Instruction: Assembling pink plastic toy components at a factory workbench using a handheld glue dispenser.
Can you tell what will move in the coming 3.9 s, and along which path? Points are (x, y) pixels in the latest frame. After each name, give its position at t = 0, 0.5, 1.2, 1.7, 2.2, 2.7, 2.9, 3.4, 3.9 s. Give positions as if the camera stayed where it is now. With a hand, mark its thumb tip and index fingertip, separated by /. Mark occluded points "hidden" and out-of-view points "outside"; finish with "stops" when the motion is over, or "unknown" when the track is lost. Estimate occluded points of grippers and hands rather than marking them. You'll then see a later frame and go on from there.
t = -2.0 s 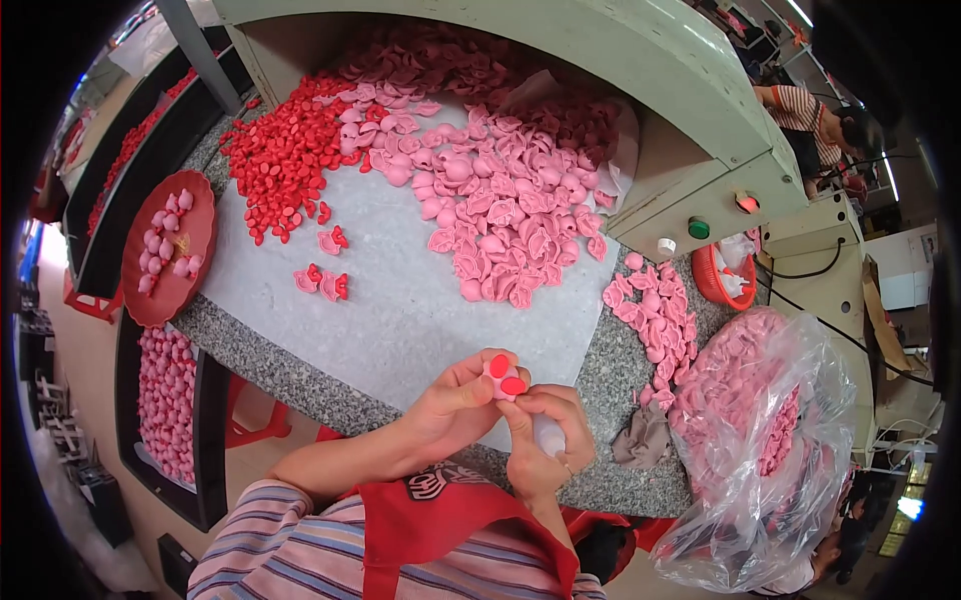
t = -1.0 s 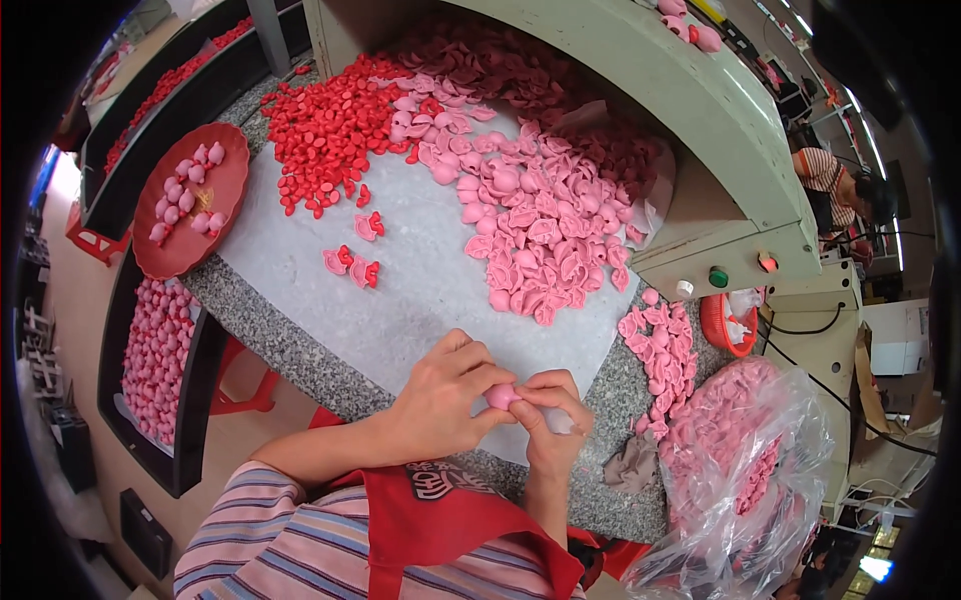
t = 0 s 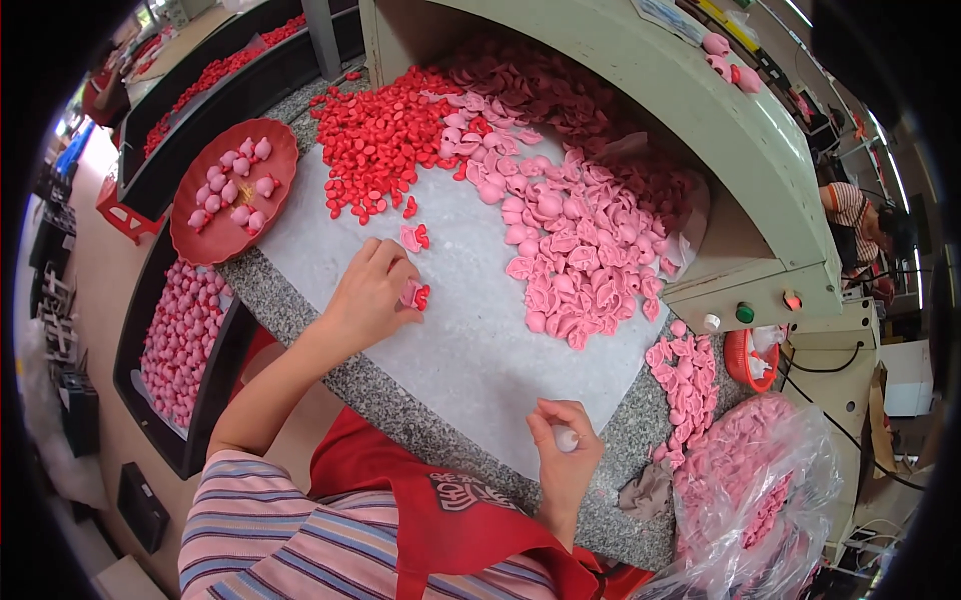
translucent glue bottle: (565, 438) (591, 450) (593, 487) (591, 485) (593, 488) (605, 484) stops
pink toy body with red feet: (413, 295) (565, 383) (565, 402) (566, 406) (568, 411) (564, 408) (561, 405) (557, 397) hidden
left hand: (414, 314)/(421, 271) (549, 372)/(572, 358) (547, 381)/(570, 377) (549, 387)/(573, 383) (547, 390)/(573, 384) (544, 395)/(568, 379) (540, 390)/(565, 375) (534, 383)/(561, 367) unknown
right hand: (528, 418)/(542, 405) (553, 433)/(587, 404) (577, 472)/(606, 459) (574, 468)/(603, 457) (576, 469)/(603, 460) (590, 471)/(615, 460) (594, 472)/(617, 460) (597, 472)/(614, 460) (586, 470)/(612, 458)

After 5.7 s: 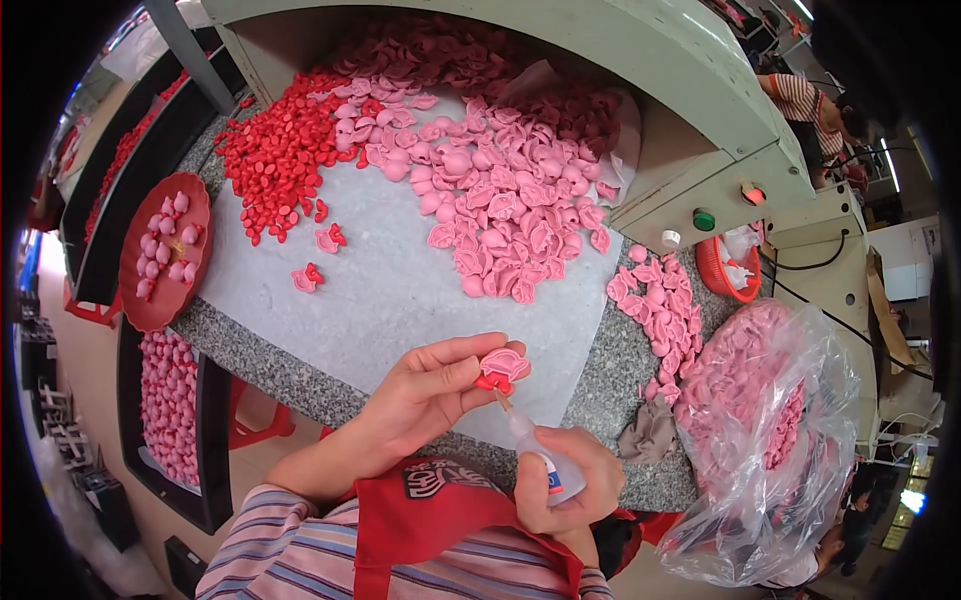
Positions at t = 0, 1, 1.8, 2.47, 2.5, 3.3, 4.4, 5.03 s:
translucent glue bottle: (547, 465) (599, 371) (558, 431) (569, 429) (568, 431) (562, 441) (571, 411) (549, 437)
pink toy body with red feet: (500, 369) (494, 357) (516, 374) (517, 388) (517, 390) (513, 408) (504, 399) (502, 390)
pink plastic half shell: hidden (559, 355) (525, 380) (525, 390) (524, 391) (520, 411) (507, 402) (496, 390)
left hand: (474, 360)/(504, 336) (470, 347)/(493, 334) (494, 371)/(517, 345) (506, 400)/(527, 367) (507, 405)/(528, 368) (508, 425)/(523, 381) (505, 427)/(519, 379) (494, 398)/(516, 369)
right hand: (525, 450)/(546, 431) (574, 355)/(576, 348) (521, 397)/(546, 375) (514, 406)/(541, 385) (515, 408)/(542, 387) (515, 423)/(530, 398) (508, 415)/(530, 387) (500, 414)/(528, 400)

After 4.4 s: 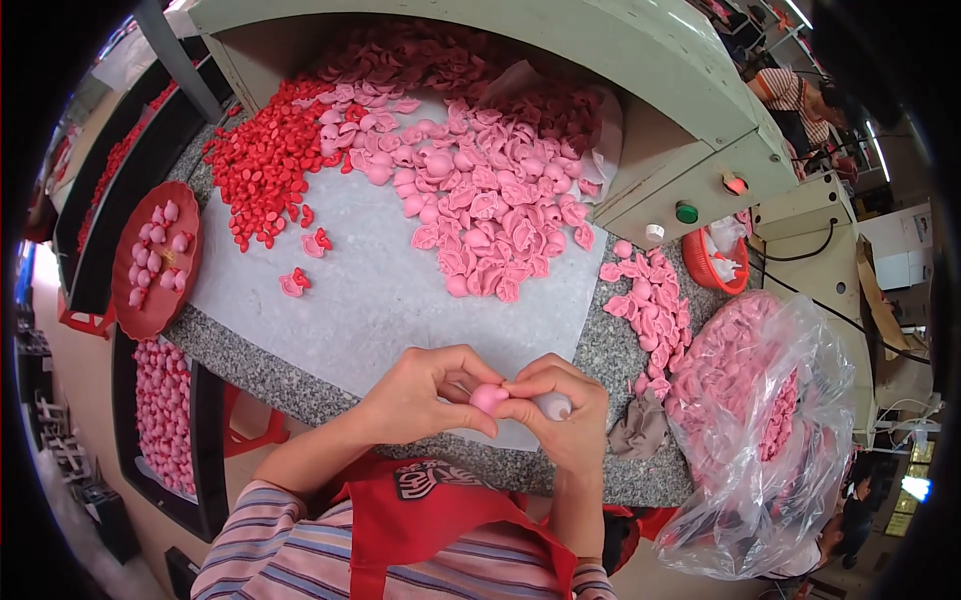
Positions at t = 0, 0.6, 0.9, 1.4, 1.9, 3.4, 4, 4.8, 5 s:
translucent glue bottle: (554, 406) (533, 433) (524, 438) (531, 433) (527, 427) (530, 430) (523, 423) (474, 410) (444, 389)
pink toy body with red feet: (486, 396) (484, 388) (483, 390) (485, 393) (478, 403) (471, 386) (463, 380) (426, 368) (396, 363)
pink plastic half shell: (490, 399) (479, 388) (477, 390) (478, 391) (473, 407) (468, 393) (458, 379) (421, 366) (391, 361)
left hand: (489, 424)/(501, 377) (476, 396)/(498, 367) (473, 396)/(495, 375) (477, 404)/(495, 375) (478, 434)/(493, 387) (463, 404)/(482, 367) (467, 408)/(473, 357) (422, 381)/(434, 341) (394, 368)/(402, 339)
right hand: (492, 413)/(512, 384) (484, 411)/(511, 396) (479, 414)/(503, 401) (481, 414)/(503, 398) (459, 442)/(504, 362) (475, 414)/(498, 400) (464, 422)/(491, 362) (427, 399)/(440, 352) (399, 382)/(407, 344)

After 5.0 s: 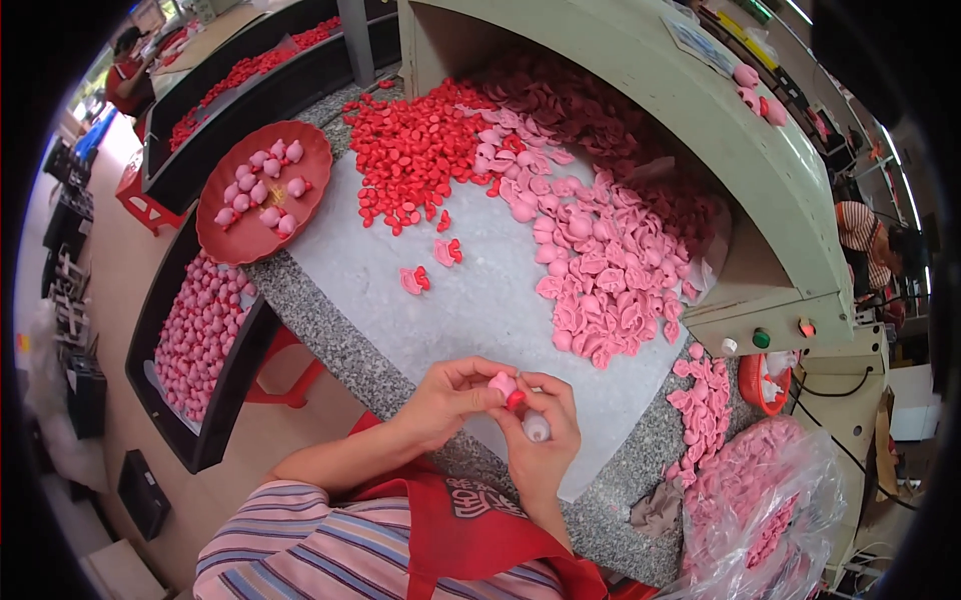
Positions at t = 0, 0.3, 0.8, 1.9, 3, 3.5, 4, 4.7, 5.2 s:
translucent glue bottle: (536, 426) (540, 402) (562, 443) (609, 507) (605, 502) (618, 503) (623, 500) (618, 500) (604, 500)
pink toy body with red feet: (506, 390) (288, 196) (300, 198) stops
pink toy body with red feet: (414, 279) (414, 279) (431, 292) (582, 426) (580, 433) (579, 431) (576, 424) (572, 419) (570, 416)
pink plastic half shell: (502, 387) (288, 196) (300, 198) stops
left hand: (498, 393)/(511, 370) (310, 198)/(294, 176) (441, 316)/(439, 278) (572, 397)/(592, 406) (570, 406)/(590, 412) (568, 408)/(588, 408) (562, 404)/(587, 398) unknown
right hand: (495, 406)/(519, 377) (504, 389)/(521, 362) (528, 427)/(546, 399) (594, 500)/(622, 484) (592, 489)/(618, 478) (604, 488)/(629, 479) (610, 489)/(635, 479) (607, 492)/(626, 480) (592, 488)/(613, 476)

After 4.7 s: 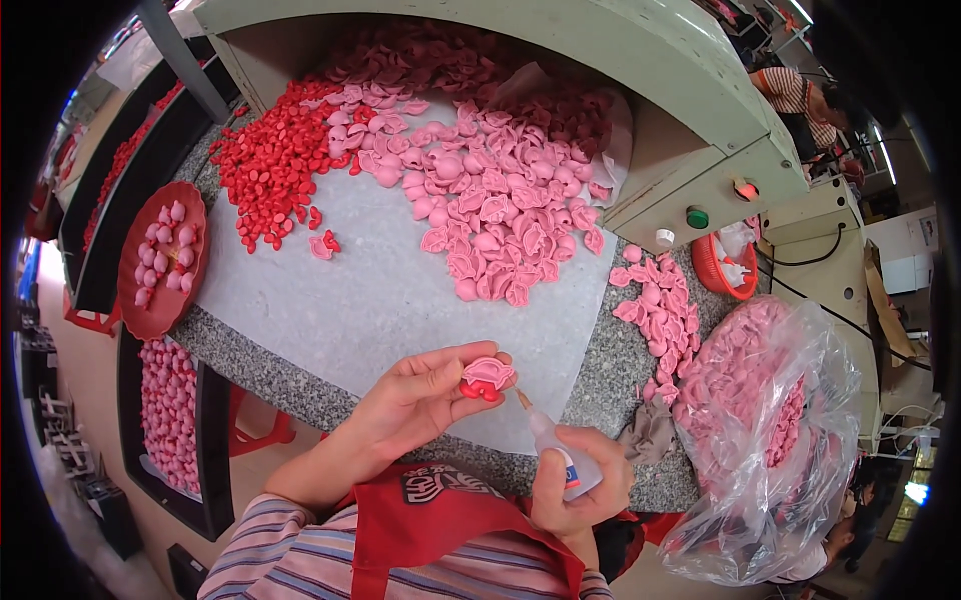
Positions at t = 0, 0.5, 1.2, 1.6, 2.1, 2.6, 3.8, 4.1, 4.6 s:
translucent glue bottle: (563, 456) (546, 460) (536, 468) (588, 444) (629, 326) (587, 398) (545, 460) (532, 470) (557, 443)
pink toy body with red feet: (485, 377) (482, 374) (482, 373) (488, 371) (483, 376) (485, 370) (505, 401) (493, 404) (499, 415)
pink plastic half shell: hidden hidden hidden hidden hidden (550, 370) (511, 406) (501, 406) (505, 418)
right hand: (545, 450)/(566, 430) (529, 450)/(547, 430) (517, 458)/(535, 439) (575, 444)/(592, 413) (623, 322)/(640, 310) (562, 382)/(576, 370) (509, 418)/(525, 406) (507, 423)/(515, 413) (502, 431)/(523, 406)

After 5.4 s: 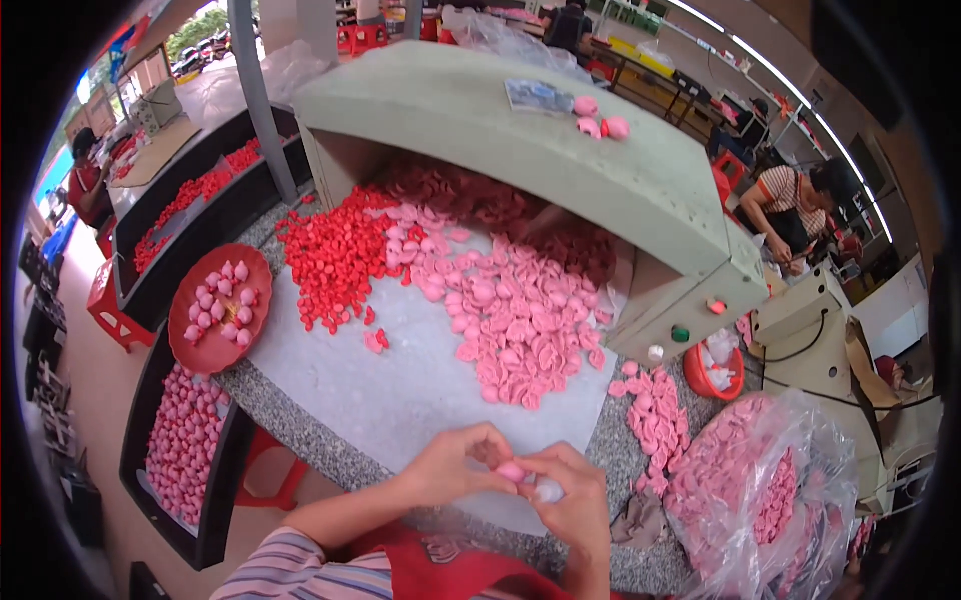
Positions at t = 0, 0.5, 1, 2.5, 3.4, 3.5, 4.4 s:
translucent glue bottle: (548, 489) (551, 493) (540, 495) (548, 498) (560, 497) (562, 498) (529, 510)
pink toy body with red feet: (509, 471) (508, 463) (506, 467) (515, 460) (513, 466) (512, 468) (500, 488)
pink plastic half shell: (510, 472) (502, 462) (500, 467) (513, 467) (511, 472) (508, 472) (506, 492)
left hand: (506, 477)/(512, 453) (499, 469)/(515, 445) (497, 473)/(511, 456) (493, 457)/(523, 443) (498, 460)/(518, 442) (501, 472)/(519, 449) (507, 513)/(515, 483)
right hand: (518, 483)/(524, 458) (505, 486)/(527, 454) (492, 485)/(525, 466) (508, 477)/(536, 470) (518, 481)/(539, 472) (516, 484)/(536, 474) (475, 517)/(509, 454)

